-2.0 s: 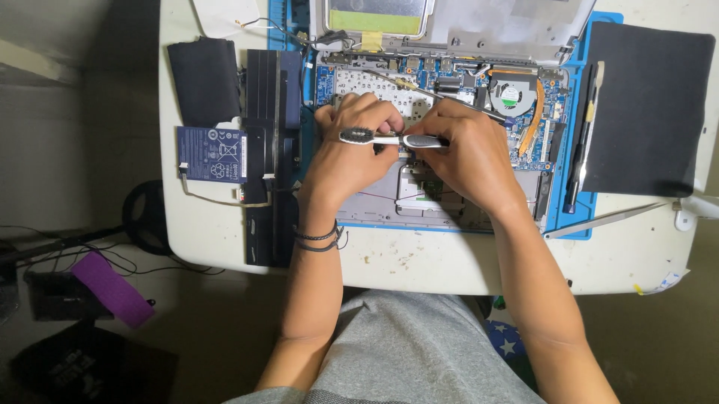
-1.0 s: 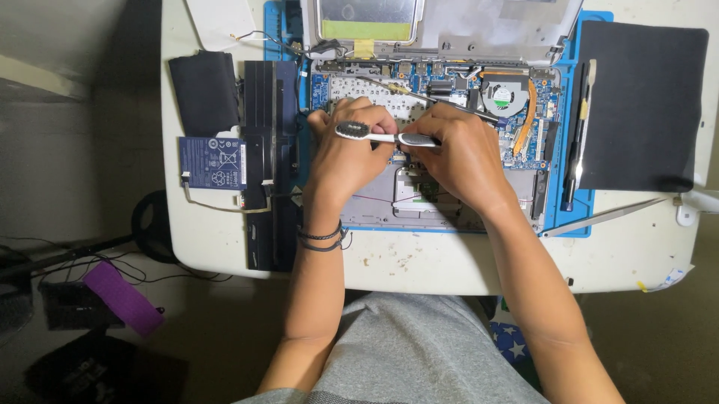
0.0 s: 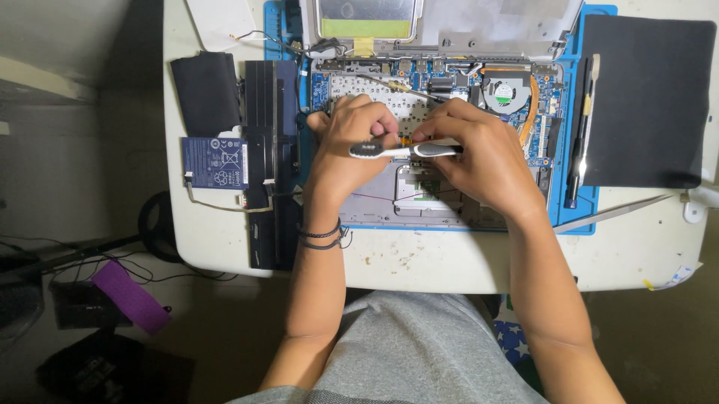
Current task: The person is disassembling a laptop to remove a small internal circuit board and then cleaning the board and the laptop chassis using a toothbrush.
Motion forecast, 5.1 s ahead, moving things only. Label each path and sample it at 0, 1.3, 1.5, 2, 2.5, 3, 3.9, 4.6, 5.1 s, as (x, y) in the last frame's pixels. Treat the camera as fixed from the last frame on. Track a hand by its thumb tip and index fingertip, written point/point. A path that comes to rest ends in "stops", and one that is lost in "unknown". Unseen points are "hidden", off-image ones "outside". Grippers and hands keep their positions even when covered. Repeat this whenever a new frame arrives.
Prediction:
black and white toothbrush: (413, 150) (394, 149) (399, 148) (402, 146) (473, 94) (491, 72) (505, 68) (454, 57) (461, 54)
right hand: (429, 152)/(419, 139) (409, 153)/(398, 134) (417, 156)/(408, 135) (422, 153)/(412, 135) (459, 107)/(440, 100) (457, 96)/(443, 96) (442, 100)/(428, 97) (419, 101)/(408, 86) (424, 97)/(414, 80)

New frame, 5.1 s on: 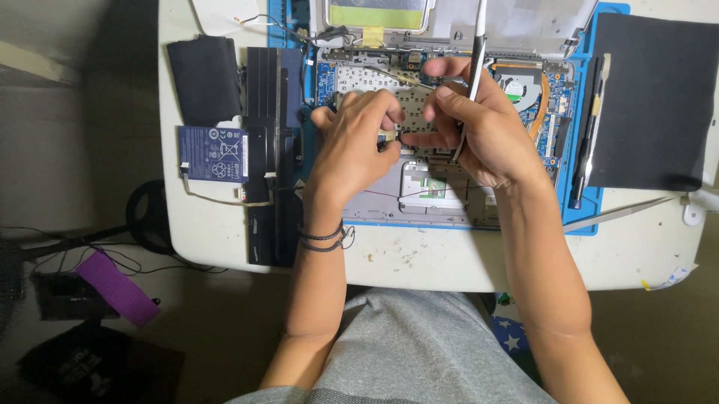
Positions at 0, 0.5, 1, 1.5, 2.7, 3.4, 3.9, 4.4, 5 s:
black and white toothbrush: (479, 45) (481, 44) (493, 44) (484, 42) (485, 42) (506, 46) (472, 62) (479, 49) (486, 43)
right hand: (438, 89)/(427, 71) (440, 90)/(433, 69) (448, 89)/(443, 64) (441, 91)/(439, 63) (443, 90)/(445, 69) (459, 88)/(458, 69) (427, 98)/(416, 91) (434, 93)/(433, 69) (439, 91)/(447, 69)

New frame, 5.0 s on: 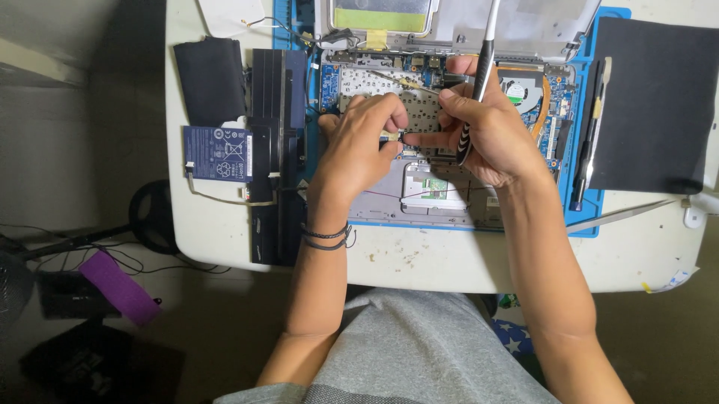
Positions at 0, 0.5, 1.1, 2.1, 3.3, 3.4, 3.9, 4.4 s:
black and white toothbrush: (488, 47) (505, 47) (422, 122) (430, 132) (495, 74) (495, 72) (506, 75) (435, 128)
left hand: (396, 146)/(397, 132) (395, 145)/(396, 133) (392, 145)/(398, 130) (407, 127)/(406, 122) (398, 149)/(406, 131) (400, 148)/(407, 132) (402, 143)/(404, 135) (410, 130)/(399, 130)
right hand: (441, 94)/(449, 72) (455, 89)/(467, 72) (424, 138)/(424, 129) (433, 138)/(429, 132) (452, 105)/(441, 93) (453, 106)/(441, 90) (464, 101)/(454, 97) (434, 151)/(430, 122)

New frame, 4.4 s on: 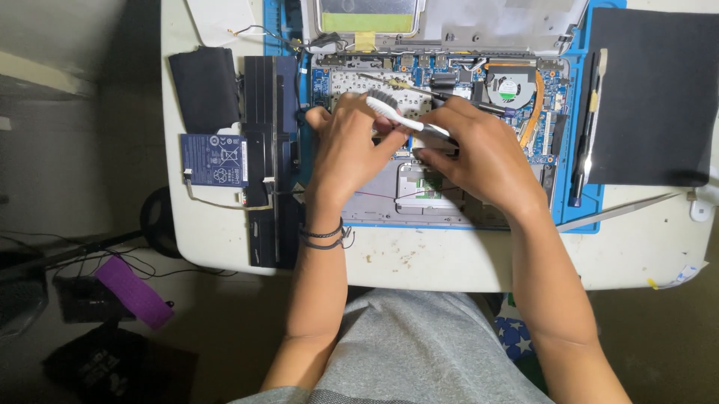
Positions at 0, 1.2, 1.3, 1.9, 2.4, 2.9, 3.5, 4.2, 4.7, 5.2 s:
black and white toothbrush: (426, 128) (419, 146) (417, 150) (427, 145) (438, 144) (443, 134) (479, 91) (489, 79) (512, 74) (499, 78)
white ribbon cable with blue tip: (427, 141) hidden hidden (434, 137) (435, 137) (445, 124) (424, 133) (423, 133) (439, 132) (429, 132)
left hand: (402, 130)/(391, 131) (412, 125)/(396, 132) (413, 125)/(397, 132) (405, 137)/(403, 134) (410, 143)/(406, 134) (410, 139)/(405, 134) (399, 140)/(398, 135) (392, 147)/(399, 139) (408, 149)/(400, 139) (400, 151)/(398, 140)
right hand: (425, 151)/(421, 122) (427, 153)/(424, 139) (432, 156)/(426, 142) (443, 150)/(436, 136) (446, 148)/(444, 132) (442, 141)/(443, 121) (433, 114)/(427, 120) (442, 98)/(430, 104) (459, 92)/(447, 100) (452, 102)/(441, 108)

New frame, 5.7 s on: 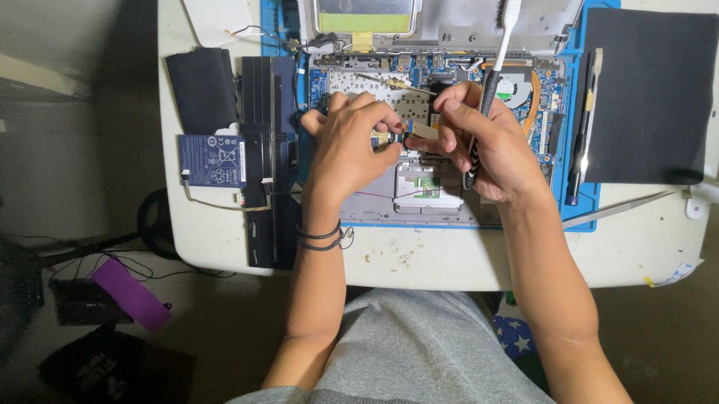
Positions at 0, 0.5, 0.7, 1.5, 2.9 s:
black and white toothbrush: (493, 74) (492, 74) (488, 74) (514, 70) (440, 144)
white ribbon cable with blue tip: (425, 129) (424, 130) (423, 130) (443, 122) (436, 123)
left hand: (396, 150)/(397, 138) (395, 150)/(397, 138) (396, 150)/(397, 138) (405, 143)/(402, 136) (401, 125)/(406, 121)
right hand: (446, 99)/(437, 102) (447, 98)/(435, 100) (445, 100)/(432, 99) (460, 97)/(455, 100) (435, 152)/(429, 140)

